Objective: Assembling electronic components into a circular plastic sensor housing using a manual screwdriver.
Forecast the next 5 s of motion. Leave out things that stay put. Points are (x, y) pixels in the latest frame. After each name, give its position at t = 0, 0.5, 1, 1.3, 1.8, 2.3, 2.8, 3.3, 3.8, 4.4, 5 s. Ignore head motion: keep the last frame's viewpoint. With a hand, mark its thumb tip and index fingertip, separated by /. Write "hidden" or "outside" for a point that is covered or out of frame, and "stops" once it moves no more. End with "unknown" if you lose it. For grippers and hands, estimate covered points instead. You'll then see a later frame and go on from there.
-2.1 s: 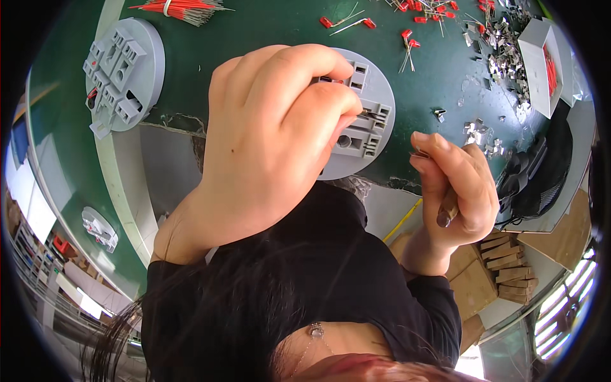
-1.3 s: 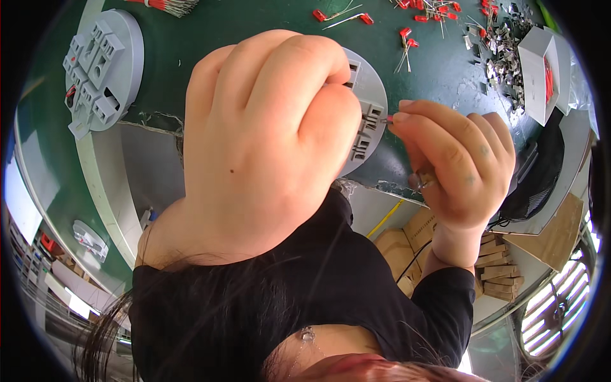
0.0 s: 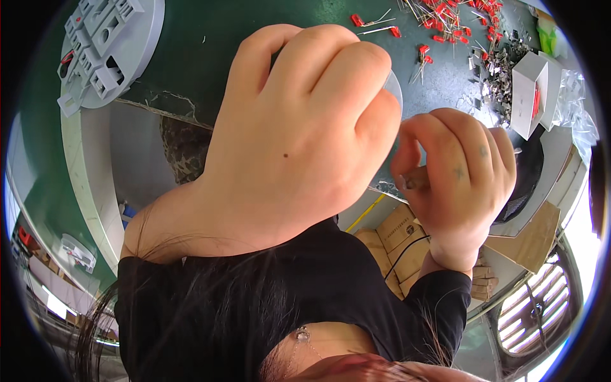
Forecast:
wooden-handled screwdriver: (415, 179) (449, 202) (455, 173) (442, 180) (450, 154) (446, 160) (432, 195) (426, 178) (408, 183) (419, 188) (391, 205)
small metal contact clip: hidden hidden hidden (428, 117) (427, 120) (426, 123) (396, 140) (402, 136) (385, 138) stops
left hand: (332, 114)/(359, 108) (329, 108)/(343, 107) (322, 107)/(337, 111) (329, 105)/(344, 107) (327, 105)/(339, 108) (322, 105)/(335, 110) (328, 104)/(342, 109) (332, 111)/(346, 108) (331, 108)/(345, 106) (336, 112)/(345, 114) (329, 112)/(341, 113)
right hand: (408, 144)/(413, 117) (426, 166)/(426, 127) (428, 138)/(442, 131) (411, 138)/(424, 133) (435, 121)/(443, 111) (413, 128)/(433, 127) (385, 151)/(405, 136) (383, 141)/(407, 138) (381, 142)/(400, 142) (399, 160)/(400, 135) (398, 163)/(385, 116)

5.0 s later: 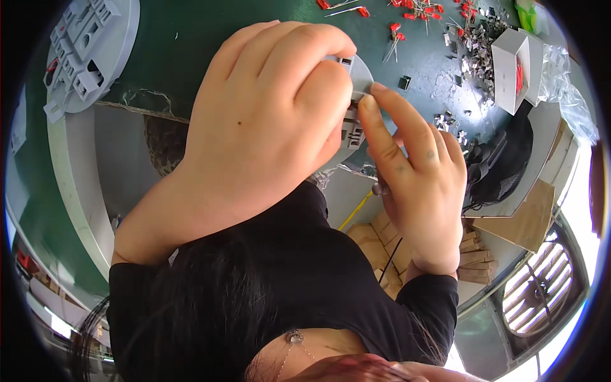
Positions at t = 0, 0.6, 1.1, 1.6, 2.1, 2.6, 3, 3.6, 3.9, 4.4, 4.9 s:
wooden-handled screwdriver: (381, 188) (441, 187) (433, 184) (450, 160) (494, 224) (482, 232) (421, 111) (430, 118) (432, 125) (424, 143) (383, 166)
round gray plastic housing: (309, 110) (309, 110) (309, 110) (309, 110) (44, 173) hidden hidden hidden hidden hidden hidden
round gray plastic housing: hidden (19, 161) (19, 161) (19, 161) hidden hidden (312, 94) (292, 74) stops
small metal contact clip: (404, 83) (404, 83) (404, 83) (404, 83) (404, 83) (404, 83) (404, 83) (419, 78) (418, 81) (406, 92) (381, 103)
red component with wire leads: hidden hidden hidden hidden hidden hidden hidden hidden hidden (397, 10) (347, 68)
left hand: (311, 98)/(323, 95) (318, 99)/(329, 97) (312, 156)/(346, 104) (302, 162)/(349, 105) (106, 202)/(31, 191) unknown
right hand: (385, 146)/(367, 98) (525, 275)/(464, 234) (487, 299)/(457, 196) (513, 274)/(468, 177) (506, 310)/(505, 265) (487, 299)/(473, 243) (403, 92)/(414, 83) (408, 81)/(425, 78) (406, 86)/(425, 85) (397, 97)/(415, 93) (360, 113)/(376, 103)

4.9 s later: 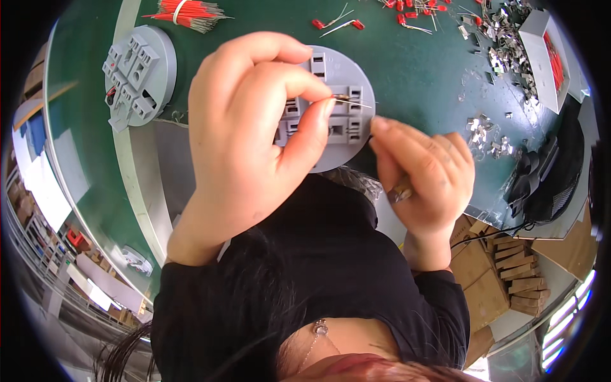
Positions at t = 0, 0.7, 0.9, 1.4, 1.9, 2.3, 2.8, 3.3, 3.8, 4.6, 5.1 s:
wooden-handled screwdriver: (401, 192) (393, 203) (390, 204) (414, 182) (402, 183) (389, 189) (361, 216) (479, 163) (393, 127) (423, 189) (423, 167)
small metal contact clip: (395, 124) (361, 148) (365, 143) (376, 130) (364, 127) (359, 126) (352, 125) (345, 123) stops
small metal contact clip: hidden hidden hidden hidden hidden hidden hidden hidden hidden (393, 128) (380, 129)
red component with wire leads: (339, 99) (325, 103) hidden hidden hidden hidden hidden (326, 123) (329, 123) (350, 125) hidden
left hand: (310, 96)/(310, 90) (299, 104)/(299, 101) (302, 91)/(308, 93) (305, 131)/(307, 132) (304, 124)/(306, 129) (297, 123)/(295, 126) (289, 129)/(288, 120) (287, 122)/(287, 122) (289, 125)/(290, 122) (308, 122)/(308, 122) (306, 131)/(307, 128)
right hand: (380, 137)/(384, 127) (367, 154)/(366, 140) (365, 151)/(367, 139) (383, 136)/(387, 122) (384, 142)/(377, 120) (375, 141)/(361, 122) (384, 168)/(354, 131) (470, 128)/(480, 107) (392, 103)/(379, 82) (383, 138)/(393, 124) (379, 135)/(390, 132)

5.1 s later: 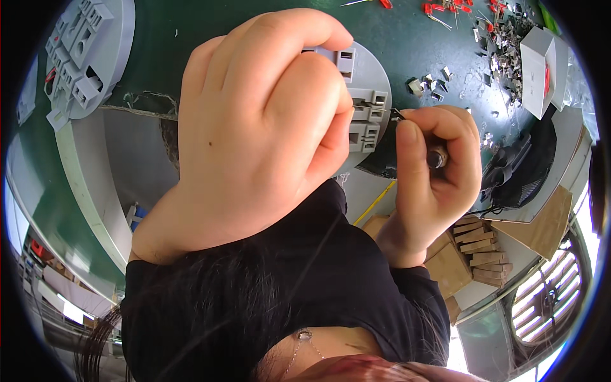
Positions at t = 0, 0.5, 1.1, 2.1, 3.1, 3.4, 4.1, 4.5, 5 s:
wooden-handled screwdriver: (436, 157) (430, 155) (387, 156) (413, 202) (482, 178) (478, 152) (526, 233) (460, 123) (460, 122)
round gray plastic housing: hidden hidden hidden hidden hidden hidden hidden (58, 169) (293, 78)
small metal contact clip: (396, 114) (390, 113) (374, 106) (361, 112) (361, 112) (361, 112) hidden hidden hidden
red component with wire leads: hidden hidden hidden (351, 101) (374, 93) (374, 93) hidden hidden hidden
left hand: (316, 107)/(329, 105) (315, 104)/(329, 101) (312, 105)/(322, 103) (313, 102)/(324, 104) (302, 167)/(358, 107) (298, 165)/(347, 102) (59, 152)/(19, 162) unknown
right hand: (389, 118)/(406, 118) (385, 122)/(402, 124) (404, 119)/(402, 105) (384, 169)/(388, 134) (505, 350)/(499, 236) (523, 348)/(512, 240) (543, 297)/(521, 233) (440, 92)/(450, 80) (436, 86)/(441, 70)

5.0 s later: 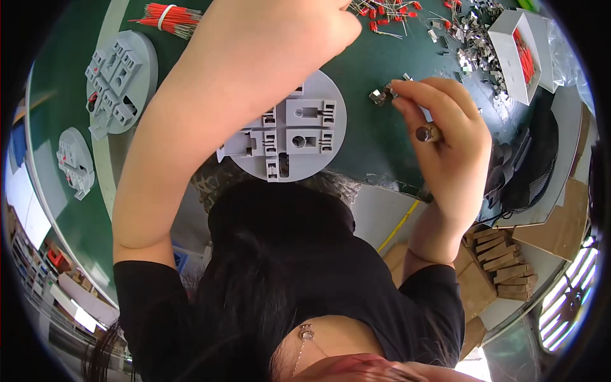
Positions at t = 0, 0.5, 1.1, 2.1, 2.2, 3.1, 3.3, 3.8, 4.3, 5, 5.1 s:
wooden-handled screwdriver: (429, 134) (414, 141) (413, 143) (330, 184) (350, 189) (392, 162) (393, 163) (398, 165) (381, 166) (374, 169) (374, 169)
small metal contact clip: hidden hidden hidden hidden hidden hidden hidden (340, 123) (328, 119) (322, 117) (322, 117)
red component with wire leads: hidden (318, 45) (287, 110) (282, 107) (279, 104) (288, 110) (296, 116) hidden hidden hidden hidden
left hand: (319, 45)/(334, 25) (300, 73)/(300, 58) (255, 114)/(250, 103) (254, 108)/(257, 100) (257, 110)/(260, 102) (265, 115)/(261, 115) (267, 120)/(263, 122) (261, 123)/(266, 124) (253, 126)/(257, 125) (247, 125)/(250, 122) (247, 126)/(249, 122)
right hand: (401, 103)/(399, 87) (398, 113)/(389, 94) (413, 120)/(385, 95) (356, 147)/(313, 110) (358, 149)/(323, 108) (361, 115)/(348, 108) (355, 124)/(343, 113) (354, 129)/(354, 114) (356, 125)/(344, 105) (357, 124)/(336, 104) (357, 125)/(335, 104)

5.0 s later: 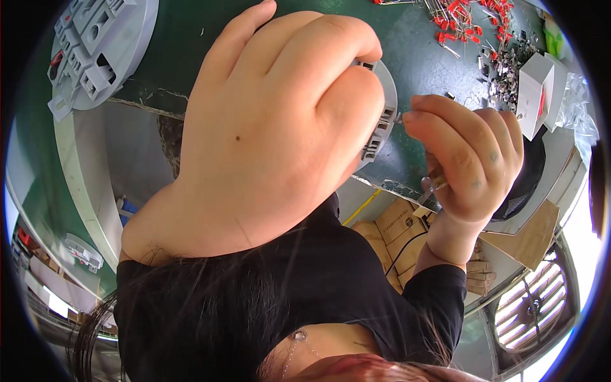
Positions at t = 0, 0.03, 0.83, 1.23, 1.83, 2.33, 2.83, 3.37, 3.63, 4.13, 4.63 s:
wooden-handled screwdriver: (434, 182) (435, 183) (413, 187) (378, 217) (431, 175) (423, 190) (431, 174) (438, 163) (433, 162) (417, 169) (437, 159)
small metal contact clip: (399, 119) (400, 120) (394, 117) (390, 119) (385, 122) (385, 122) (385, 122) hidden hidden hidden hidden
red component with wire leads: hidden hidden hidden hidden (365, 120) (376, 116) (378, 110) hidden hidden hidden hidden
left hand: (302, 103)/(322, 104) (302, 103)/(322, 104) (304, 104)/(324, 104) (306, 105)/(326, 108) (317, 112)/(341, 116) (335, 106)/(359, 110) (338, 107)/(366, 109) (346, 92)/(369, 97) (342, 104)/(366, 104) (332, 107)/(358, 112) (324, 110)/(347, 108)
right hand: (418, 132)/(418, 112) (418, 133)/(418, 112) (413, 137)/(409, 115) (402, 160)/(384, 124) (424, 147)/(432, 131) (401, 139)/(407, 127) (393, 130)/(409, 117) (393, 127)/(414, 129) (389, 126)/(410, 133) (406, 123)/(420, 119) (411, 137)/(413, 126)

